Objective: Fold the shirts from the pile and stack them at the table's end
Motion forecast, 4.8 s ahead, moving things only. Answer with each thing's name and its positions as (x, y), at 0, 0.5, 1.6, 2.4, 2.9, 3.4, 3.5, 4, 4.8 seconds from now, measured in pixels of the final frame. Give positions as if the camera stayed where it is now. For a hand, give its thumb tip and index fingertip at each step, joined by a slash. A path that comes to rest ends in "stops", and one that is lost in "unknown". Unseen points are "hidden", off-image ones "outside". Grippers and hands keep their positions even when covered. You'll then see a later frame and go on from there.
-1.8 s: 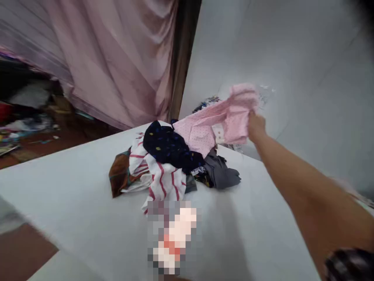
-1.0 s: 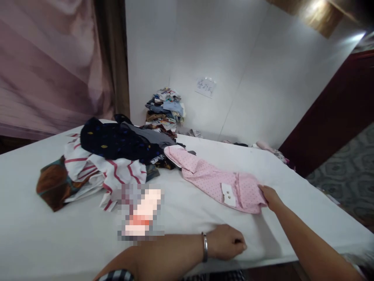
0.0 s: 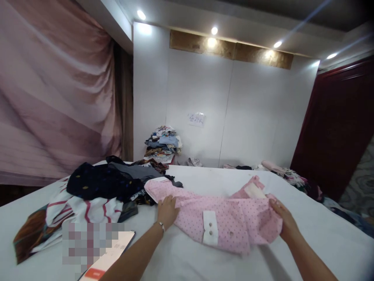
pink polka-dot shirt: (219, 219) (231, 208) (236, 219) (220, 251) (216, 257) (217, 221) (217, 223) (218, 229) (209, 220)
left hand: (177, 207)/(180, 203) (195, 176)/(187, 184) (178, 215)/(188, 204) outside/(198, 276) (178, 210)/(179, 209) (187, 168)/(184, 163) (187, 172)/(184, 166) (190, 273)/(196, 249) (159, 223)/(162, 224)
right hand: (269, 199)/(266, 197) (285, 198)/(282, 198) unknown

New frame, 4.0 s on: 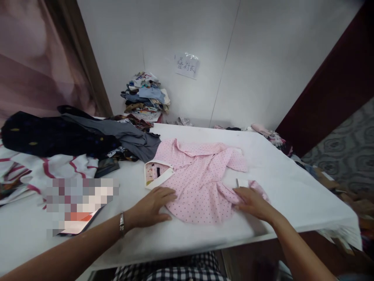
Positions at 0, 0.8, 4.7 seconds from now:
pink polka-dot shirt: (199, 181) (191, 174) (196, 175)
left hand: (170, 212)/(177, 196) (139, 178)/(144, 178) unknown
right hand: (237, 204)/(232, 194) (232, 166)/(235, 154) (261, 180)/(259, 179)

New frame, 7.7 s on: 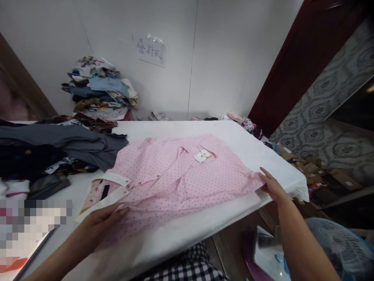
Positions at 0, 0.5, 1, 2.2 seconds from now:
pink polka-dot shirt: (175, 180) (169, 168) (173, 167) (171, 169)
left hand: (131, 209)/(130, 214) (127, 151)/(125, 153) unknown
right hand: (257, 174)/(257, 170) (243, 148)/(245, 148) (241, 164)/(241, 161) (200, 136)/(198, 136)

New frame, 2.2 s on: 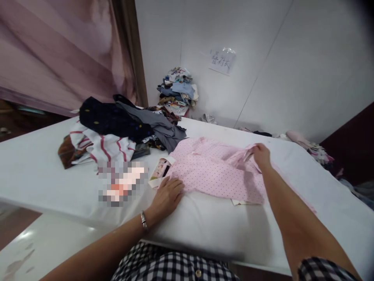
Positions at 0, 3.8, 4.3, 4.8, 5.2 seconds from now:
pink polka-dot shirt: (217, 170) (202, 181) (204, 180) (221, 159) (213, 163)
left hand: (181, 193)/(186, 188) (206, 148)/(203, 146) (189, 144)/(184, 145) (214, 118)/(206, 112) (199, 171)/(198, 170)
right hand: (255, 149)/(252, 147) (297, 196)/(298, 192) (249, 185)/(248, 184) (288, 155)/(288, 151) (266, 191)/(263, 185)

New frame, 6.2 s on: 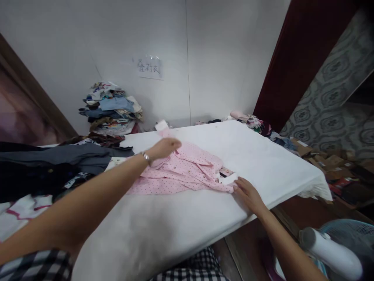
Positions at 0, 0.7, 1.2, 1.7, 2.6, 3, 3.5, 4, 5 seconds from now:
pink polka-dot shirt: (180, 170) (179, 169) (174, 170) (166, 189) (172, 187) (167, 173) (168, 174) (164, 156) (169, 163)
left hand: (179, 152)/(178, 152) (130, 179)/(129, 178) (130, 184)/(135, 184) (113, 239)/(116, 242) (144, 173)/(142, 176) (131, 140)/(126, 141) (135, 207)/(138, 198) (116, 144)/(116, 147) (179, 192)/(182, 200)
right hand: (234, 186)/(232, 182) (238, 166)/(240, 160) (233, 170)/(236, 160) (243, 175)/(247, 168) (212, 157)/(213, 158) (213, 142)/(216, 138) (243, 181)/(240, 169) (230, 130)/(231, 125) (193, 174)/(184, 180)

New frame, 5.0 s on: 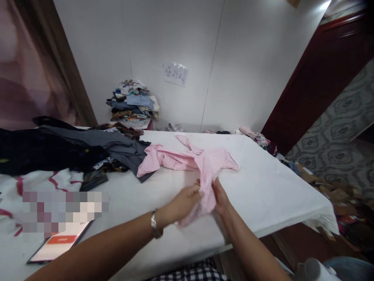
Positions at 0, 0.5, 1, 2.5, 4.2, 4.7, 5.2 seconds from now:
pink polka-dot shirt: (193, 164) (203, 175) (189, 179) (189, 181) (187, 185) (178, 181) (180, 183)
left hand: (203, 193)/(203, 201) (167, 173)/(175, 167) (148, 221)/(160, 221) (134, 217)/(140, 211) (132, 168)/(129, 165) (183, 224)/(185, 201) (222, 225)/(221, 234)
right hand: (212, 178)/(202, 183) (263, 220)/(252, 200) unknown

